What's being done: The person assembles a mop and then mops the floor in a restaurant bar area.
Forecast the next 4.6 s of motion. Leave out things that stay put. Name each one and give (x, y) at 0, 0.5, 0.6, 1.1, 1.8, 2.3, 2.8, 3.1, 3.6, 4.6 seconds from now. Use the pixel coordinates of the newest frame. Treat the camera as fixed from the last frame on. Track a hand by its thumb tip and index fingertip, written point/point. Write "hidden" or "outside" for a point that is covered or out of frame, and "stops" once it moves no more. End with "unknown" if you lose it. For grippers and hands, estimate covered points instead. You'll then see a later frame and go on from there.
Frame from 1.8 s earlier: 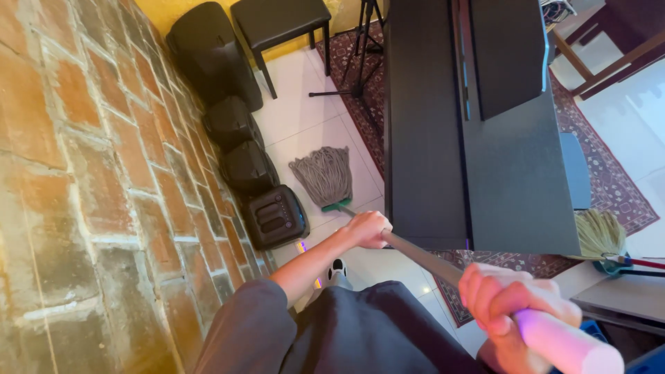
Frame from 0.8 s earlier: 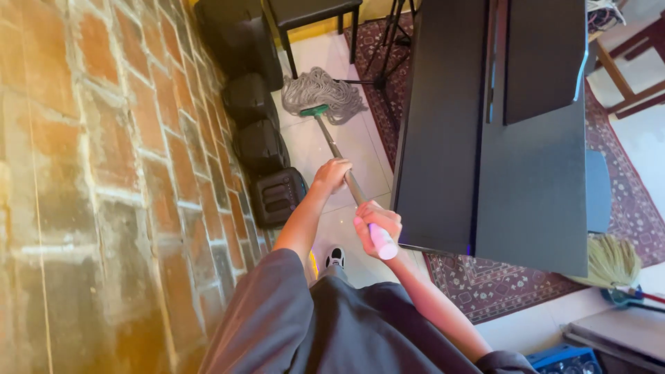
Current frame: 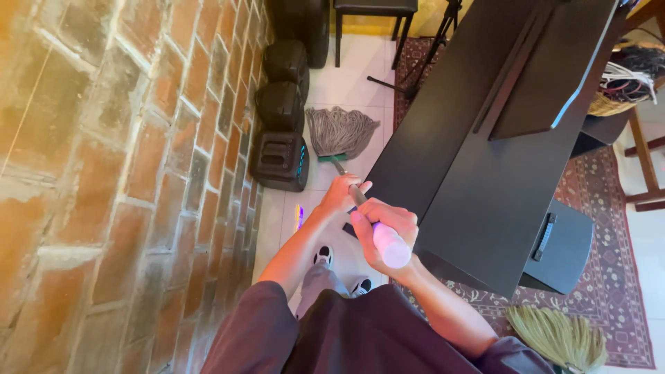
grey string mop with metal handle and white grip: (357, 195) (347, 175) (349, 170) (343, 148) (357, 148) (371, 190) (373, 238) (399, 251) (347, 297) outside
left hand: (371, 185)/(353, 191) (363, 168)/(350, 174) (363, 165)/(354, 168) (356, 150)/(350, 143) (370, 145)/(360, 149) (385, 181)/(369, 191) (379, 221)/(365, 228) (369, 235)/(360, 235) (345, 288)/(341, 265) (284, 356)/(279, 353)
right hand: (356, 212)/(363, 225) (339, 198)/(347, 205) (337, 190)/(342, 194) (327, 162)/(332, 170) (356, 151)/(362, 164) (386, 189)/(390, 210) (388, 261)/(392, 276) (358, 291)/(366, 301) outside outside

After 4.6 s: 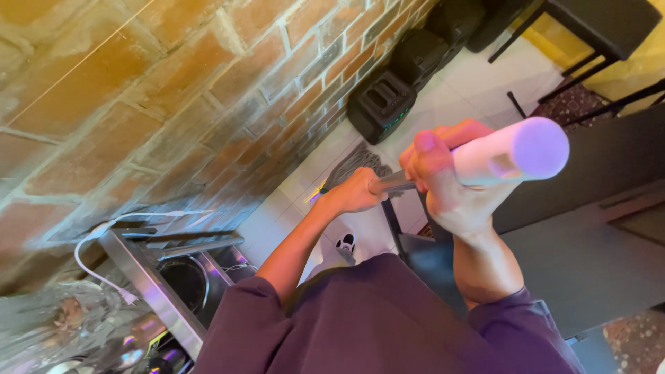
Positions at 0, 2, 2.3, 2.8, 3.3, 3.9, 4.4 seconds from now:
grey string mop with metal handle and white grip: (391, 183) (465, 154) (418, 168) (421, 162) (460, 135) (462, 146) (428, 166)
left hand: (379, 197)/(376, 193) (445, 163)/(450, 160) (398, 179)/(401, 175) (402, 172)/(403, 171) (437, 141)/(443, 136) (444, 153)/(452, 148) (412, 173)/(412, 174)
right hand: (424, 137)/(432, 150) outside (582, 68)/(585, 94) (607, 69)/(606, 91) (642, 102)/(643, 119) (661, 123)/outside (609, 86)/(622, 119)

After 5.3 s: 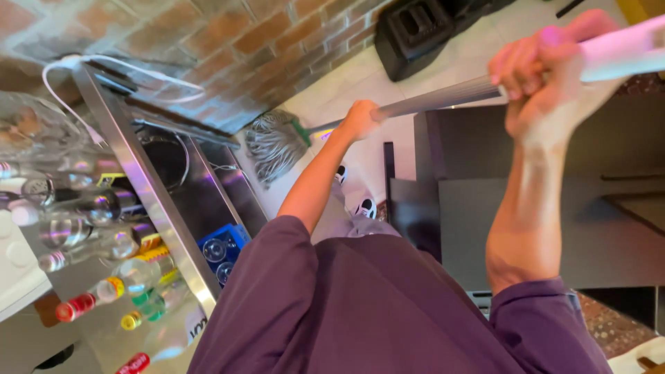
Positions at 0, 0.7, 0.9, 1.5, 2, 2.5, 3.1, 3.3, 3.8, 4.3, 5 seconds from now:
grey string mop with metal handle and white grip: (393, 110) (439, 146) (423, 157) (346, 184) (341, 199) (393, 227) (493, 303) (501, 354) outside (362, 334) outside
left hand: (381, 117)/(378, 118) (426, 135)/(422, 134) (417, 147)/(414, 146) (356, 174)/(348, 171) (343, 186)/(339, 184) (374, 200)/(372, 198) (454, 245)/(447, 245) (455, 279)/(452, 278) (396, 312)/(396, 310) (345, 270)/(348, 268) (420, 345)/(420, 335)
right hand: (554, 35)/(558, 56) (525, 177)/(533, 198) (569, 180)/(575, 180) (439, 208)/(458, 211) (436, 231)/(433, 226) (499, 296)/(508, 322) outside outside outside outside outside

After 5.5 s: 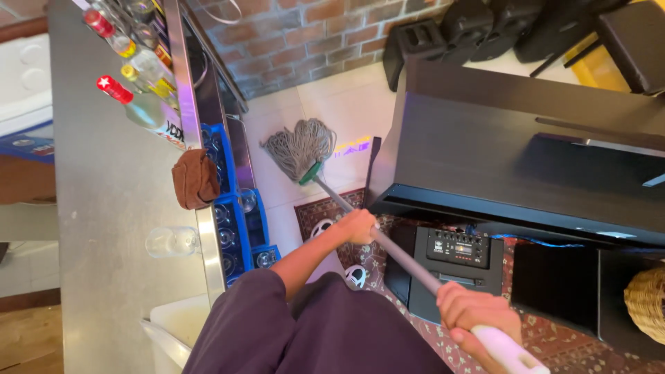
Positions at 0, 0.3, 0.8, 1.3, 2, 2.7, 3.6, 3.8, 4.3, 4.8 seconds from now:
grey string mop with metal handle and white grip: (382, 240) (347, 214) (293, 160) (312, 180) (400, 303) (319, 212) (331, 249) (354, 304) (358, 360) (318, 233)
left hand: (369, 235)/(372, 232) (338, 211)/(339, 210) (293, 160)/(297, 157) (318, 169)/(309, 169) (390, 275)/(382, 276) (317, 202)/(317, 197) (332, 223)/(325, 226) (351, 264)/(341, 268) (356, 298)/(348, 305) (327, 207)/(318, 211)
right hand: (450, 332)/(461, 338) (383, 279)/(398, 285) (290, 180)/(299, 188) (315, 198)/(322, 211) outside (334, 250)/(343, 258) (362, 306)/(374, 320) outside outside (329, 293)/(340, 304)

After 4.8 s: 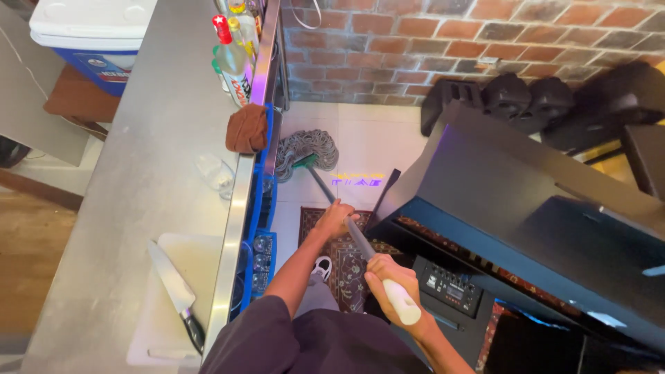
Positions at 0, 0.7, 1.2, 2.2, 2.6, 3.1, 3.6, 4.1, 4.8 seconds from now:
grey string mop with metal handle and white grip: (354, 232) (341, 149) (360, 211) (377, 247) (371, 181) (377, 171) (383, 213) (383, 271) (379, 291)
left hand: (358, 217)/(349, 218) (346, 154)/(336, 157) (365, 211)/(354, 211) (386, 244)/(373, 241) (381, 186)/(377, 182) (386, 182)/(381, 177) (372, 214)/(374, 211) (371, 254)/(368, 251) (374, 271)/(366, 275)
right hand: (367, 274)/(375, 285) (345, 154)/(349, 163) (370, 236)/(371, 248) (369, 285)/(370, 301) (354, 187)/(356, 197) (371, 166)/(369, 178) (410, 235)/(411, 253) (426, 326)/(434, 341) (436, 363)/outside

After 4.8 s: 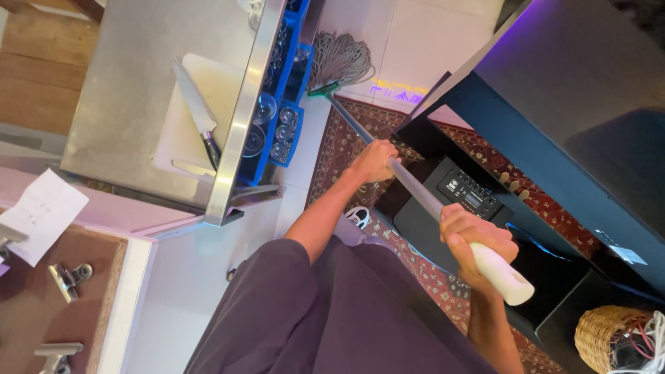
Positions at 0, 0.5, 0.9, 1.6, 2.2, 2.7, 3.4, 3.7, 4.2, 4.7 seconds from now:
grey string mop with metal handle and white grip: (401, 172) (395, 188) (383, 202) (382, 172) (387, 137) (409, 146) (389, 171) (387, 166) (383, 164) (380, 203)
left hand: (400, 160)/(391, 164) (396, 175)/(384, 180) (387, 180)/(377, 187) (382, 156)/(377, 158) (391, 121)/(378, 124) (403, 142)/(405, 120) (392, 165)/(394, 140) (392, 162)/(392, 137) (395, 161)/(392, 148) (394, 184)/(378, 188)
right hand: (448, 233)/(452, 247) (453, 262)/(458, 271) (437, 299)/(452, 306) (408, 247)/(420, 263) (426, 175)/(431, 202) (435, 161)/(439, 187) (402, 182)/(412, 192) (403, 159)/(421, 167) (399, 159)/(408, 178) (379, 235)/(393, 251)

